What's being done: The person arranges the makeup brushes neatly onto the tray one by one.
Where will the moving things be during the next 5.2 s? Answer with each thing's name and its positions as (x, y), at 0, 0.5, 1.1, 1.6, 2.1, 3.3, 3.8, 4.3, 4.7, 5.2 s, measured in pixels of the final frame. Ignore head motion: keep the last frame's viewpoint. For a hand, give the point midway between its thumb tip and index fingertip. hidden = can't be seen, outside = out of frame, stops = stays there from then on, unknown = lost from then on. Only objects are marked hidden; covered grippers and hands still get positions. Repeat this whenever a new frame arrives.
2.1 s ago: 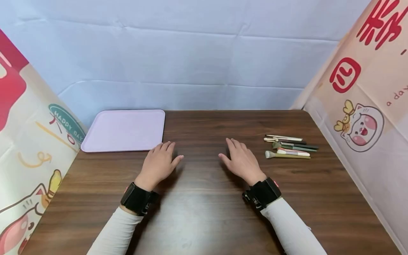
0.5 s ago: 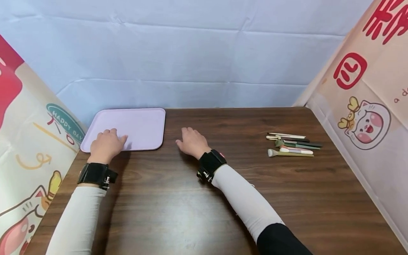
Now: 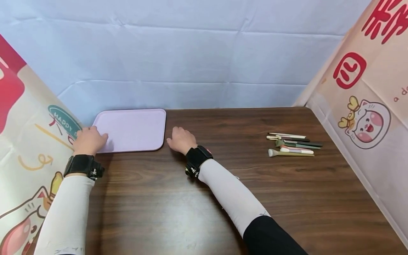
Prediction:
lavender plastic tray: (127, 130) (126, 130) (128, 131) (130, 131) (138, 135) (169, 142) (185, 145) (197, 146) (205, 148) (210, 151)
left hand: (106, 133) (95, 134) (92, 141) (94, 145) (101, 147) (133, 158) (148, 161) (159, 162) (166, 164) (172, 165)
right hand: (176, 135) (170, 136) (168, 142) (171, 145) (181, 149) (216, 159) (232, 162) (244, 164) (252, 167) (258, 170)

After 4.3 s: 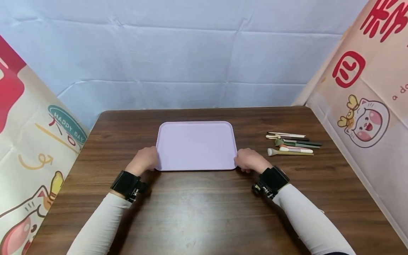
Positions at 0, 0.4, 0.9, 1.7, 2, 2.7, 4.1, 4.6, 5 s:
lavender plastic tray: (196, 146) (204, 148) (209, 150) stops
left hand: (159, 162) (165, 164) (171, 165) (174, 165) stops
right hand: (243, 164) (251, 166) (257, 169) (260, 169) (260, 170) (267, 165) (292, 155) stops

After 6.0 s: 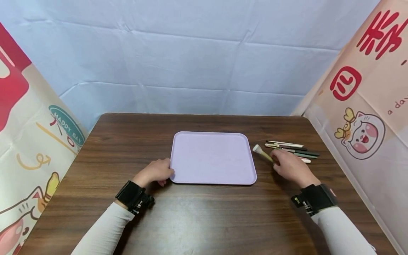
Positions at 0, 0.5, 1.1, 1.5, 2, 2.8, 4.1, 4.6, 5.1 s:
olive-handled makeup brush: (271, 160) (261, 157) (246, 155) (233, 156) (216, 154) (191, 154) (179, 154) stops
right hand: (277, 162) (266, 159) (250, 155) (237, 154) (221, 155) (196, 154) (184, 155) stops

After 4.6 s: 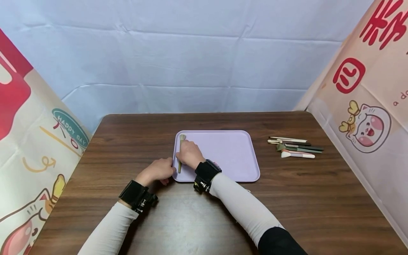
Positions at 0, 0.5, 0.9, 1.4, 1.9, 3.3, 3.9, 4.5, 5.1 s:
right hand: (186, 153) (187, 152) (187, 154) (191, 153) (211, 146) (254, 149) (273, 150) (291, 153) (300, 157)

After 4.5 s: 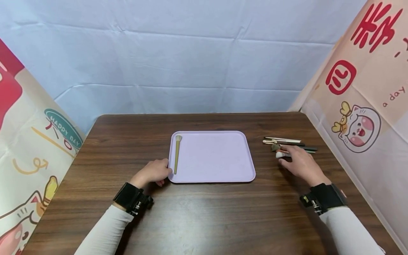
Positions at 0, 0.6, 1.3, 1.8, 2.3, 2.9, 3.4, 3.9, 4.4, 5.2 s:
white makeup brush: (289, 155) (289, 155) (292, 156) (291, 158) (289, 156) (279, 153) (269, 150) (260, 149) (253, 148) (241, 148)
right hand: (286, 153) (294, 157) (299, 156) (300, 158) (296, 156) (285, 154) (275, 150) (267, 149) (259, 148) (246, 148)

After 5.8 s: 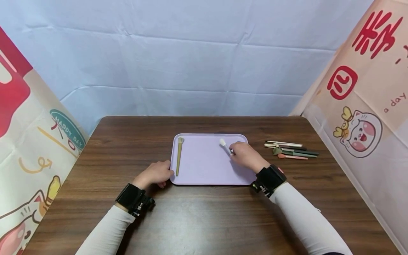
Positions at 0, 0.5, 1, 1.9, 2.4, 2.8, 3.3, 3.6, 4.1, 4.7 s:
white makeup brush: (230, 152) (214, 153) (205, 154) (194, 155) (191, 155) (189, 156) stops
right hand: (237, 155) (221, 157) (211, 157) (201, 159) (197, 158) (195, 159) (192, 160) stops

